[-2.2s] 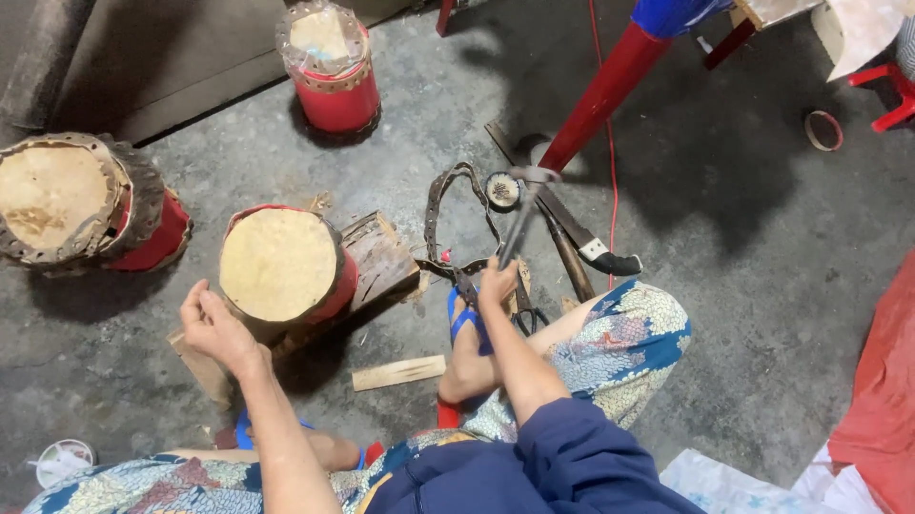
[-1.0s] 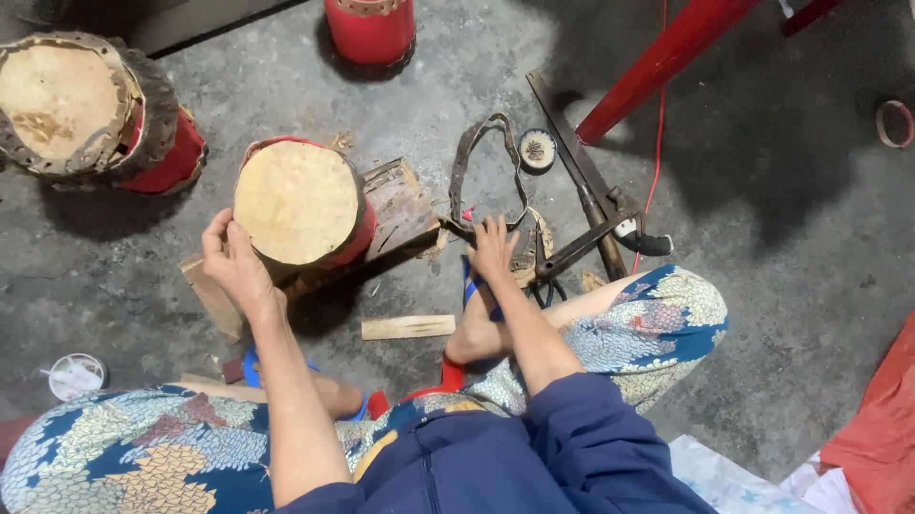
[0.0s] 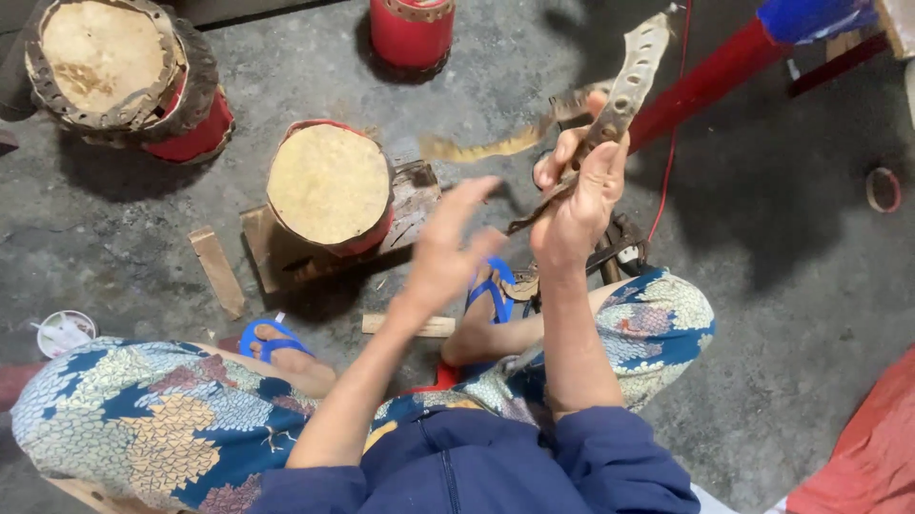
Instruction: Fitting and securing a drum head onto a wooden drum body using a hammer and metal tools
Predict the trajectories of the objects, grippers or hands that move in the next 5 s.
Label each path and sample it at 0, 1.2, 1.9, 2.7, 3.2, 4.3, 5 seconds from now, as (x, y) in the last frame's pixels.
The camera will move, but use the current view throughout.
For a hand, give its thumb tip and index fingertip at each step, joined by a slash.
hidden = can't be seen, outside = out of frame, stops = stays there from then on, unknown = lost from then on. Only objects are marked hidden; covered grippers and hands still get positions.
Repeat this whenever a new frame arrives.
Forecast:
long perforated brown hide strip: (608, 126) (546, 285) (418, 191) (415, 208) (401, 150) (340, 138) (341, 141)
left hand: (500, 231)/(495, 182) (483, 294)/(513, 287) (387, 229)/(386, 211) (351, 216)/(355, 177) (355, 178)/(352, 193) (283, 177)/(274, 161) (284, 182)/(271, 166)
right hand: (609, 144)/(599, 99) (606, 253)/(639, 272) (459, 160)/(500, 191) (457, 190)/(476, 208) (438, 130)/(460, 167) (379, 110)/(384, 136) (391, 125)/(392, 148)

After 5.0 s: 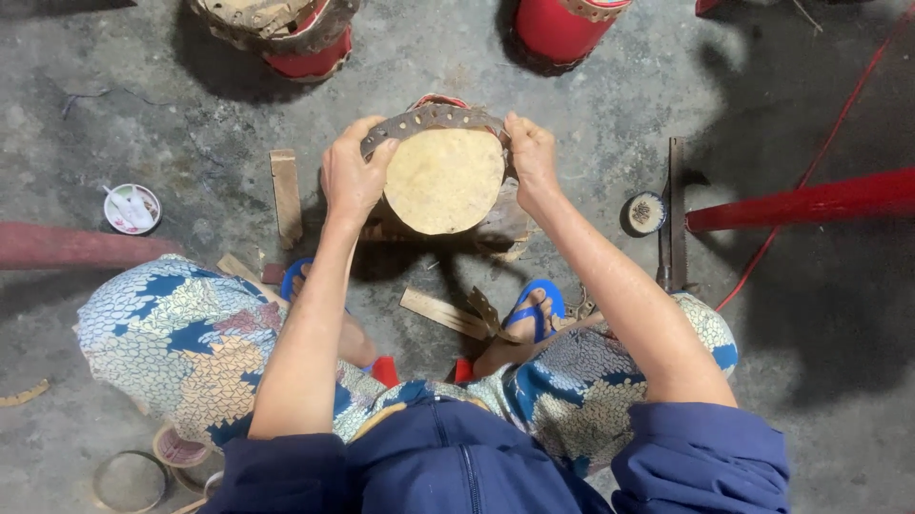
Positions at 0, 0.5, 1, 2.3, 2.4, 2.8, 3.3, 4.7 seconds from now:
long perforated brown hide strip: (460, 117) (499, 144) (543, 195) (544, 189) (555, 186) (548, 198) (545, 197) (494, 270)
left hand: (391, 142)/(383, 120) (410, 173)/(406, 138) (503, 205)/(501, 220) (418, 131)/(435, 126) (430, 143)/(450, 141) (543, 204)/(552, 216) (494, 213)/(500, 211) (508, 290)/(500, 295)
right hand: (512, 114)/(503, 137) (543, 118)/(555, 154) (557, 163)/(564, 191) (590, 174)/(603, 211) (594, 169)/(581, 166) (557, 199)/(549, 191) (587, 194)/(572, 244) (494, 276)/(523, 282)

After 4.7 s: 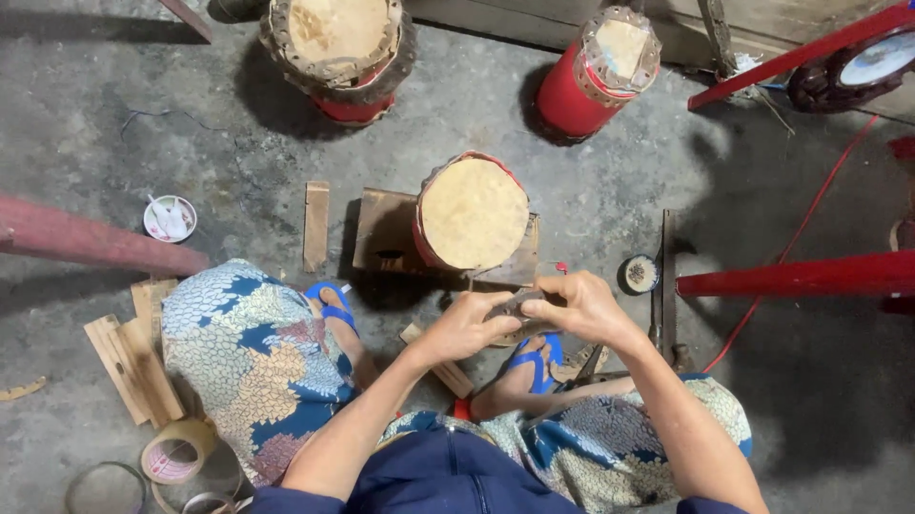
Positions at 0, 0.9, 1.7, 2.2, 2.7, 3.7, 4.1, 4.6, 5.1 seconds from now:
long perforated brown hide strip: (515, 303) (517, 281) (524, 313) (516, 280) (503, 227) (457, 159) (457, 160) (459, 157) (484, 180)
left hand: (528, 320)/(519, 325) (505, 297)/(506, 316) (521, 319)/(506, 321) (506, 304)/(509, 294) (457, 244)/(460, 227) (424, 202)/(418, 196) (422, 199)/(416, 193) (425, 197)/(415, 179) (434, 195)/(428, 178)
right hand: (514, 308)/(537, 316) (531, 272)/(545, 288) (519, 290)/(540, 319) (531, 288)/(526, 287) (520, 218)/(525, 222) (476, 158)/(480, 155) (475, 160)/(478, 154) (473, 157)/(479, 152) (495, 190)/(499, 191)

